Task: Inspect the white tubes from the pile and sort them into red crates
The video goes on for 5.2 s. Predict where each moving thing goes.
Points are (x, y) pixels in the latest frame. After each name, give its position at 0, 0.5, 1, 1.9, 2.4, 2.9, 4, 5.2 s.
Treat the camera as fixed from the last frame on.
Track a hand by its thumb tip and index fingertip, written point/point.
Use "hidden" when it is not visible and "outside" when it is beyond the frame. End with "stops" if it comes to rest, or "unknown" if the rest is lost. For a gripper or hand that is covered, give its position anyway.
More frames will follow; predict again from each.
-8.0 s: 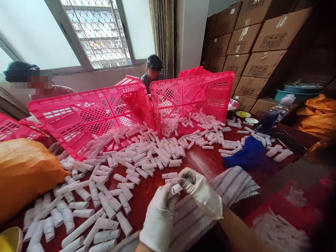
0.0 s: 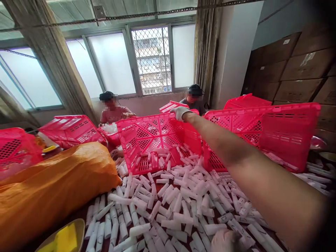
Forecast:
pink perforated plastic crate: (156, 141) (158, 146) (152, 148) (166, 150) stops
right hand: (170, 115)/(170, 110) (175, 120)/(174, 118) (171, 119)/(172, 116) (278, 230)/(261, 215) outside outside outside unknown

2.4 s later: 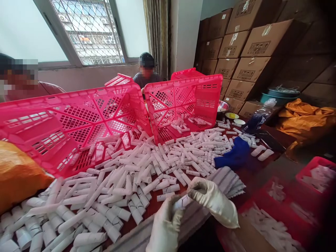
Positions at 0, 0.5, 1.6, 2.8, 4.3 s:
white tube: (182, 203) (185, 202) (211, 209) hidden hidden
white tube: (165, 197) (165, 197) (165, 197) hidden (193, 201)
left hand: (181, 208)/(180, 197) (181, 208)/(181, 197) (207, 217)/(204, 207) (170, 202)/(176, 193) (189, 202)/(196, 211)
right hand: (185, 191)/(188, 194) (190, 189)/(191, 194) (218, 204)/(213, 200) unknown

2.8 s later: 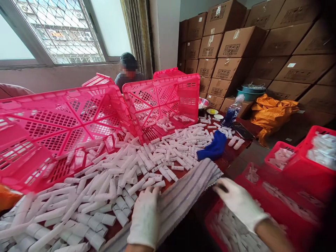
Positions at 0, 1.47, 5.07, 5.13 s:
left hand: (156, 200)/(162, 189) (170, 196)/(179, 203) (166, 180)/(173, 177) (169, 179)/(173, 179)

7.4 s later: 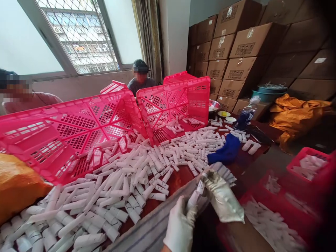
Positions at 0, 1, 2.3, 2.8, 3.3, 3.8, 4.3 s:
white tube: (196, 194) (188, 197) hidden hidden hidden hidden hidden
white tube: hidden hidden hidden hidden (169, 182) (178, 191) (183, 191)
left hand: (198, 205)/(196, 203) (190, 199)/(189, 206) (161, 201)/(165, 192) (163, 187)/(159, 179) (166, 180)/(164, 176) (180, 191)/(178, 193) unknown
right hand: (206, 172)/(205, 166) (190, 183)/(194, 191) (233, 198)/(236, 195) (194, 165)/(190, 158) (178, 180)/(178, 177) (180, 174)/(175, 168) (186, 178)/(189, 182)

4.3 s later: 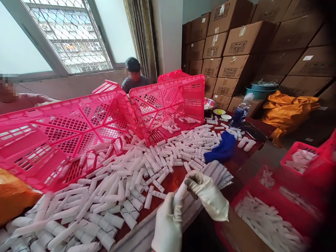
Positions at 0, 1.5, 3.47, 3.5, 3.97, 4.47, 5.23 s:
white tube: (180, 193) (215, 195) (207, 197) (208, 196) hidden hidden hidden
white tube: hidden hidden hidden hidden hidden (190, 170) (190, 185)
right hand: (183, 179)/(185, 183) (223, 188)/(221, 192) (209, 203)/(207, 194) (211, 204)/(210, 197) (209, 171)/(206, 171) (189, 166)/(187, 167) (196, 171)/(193, 174)

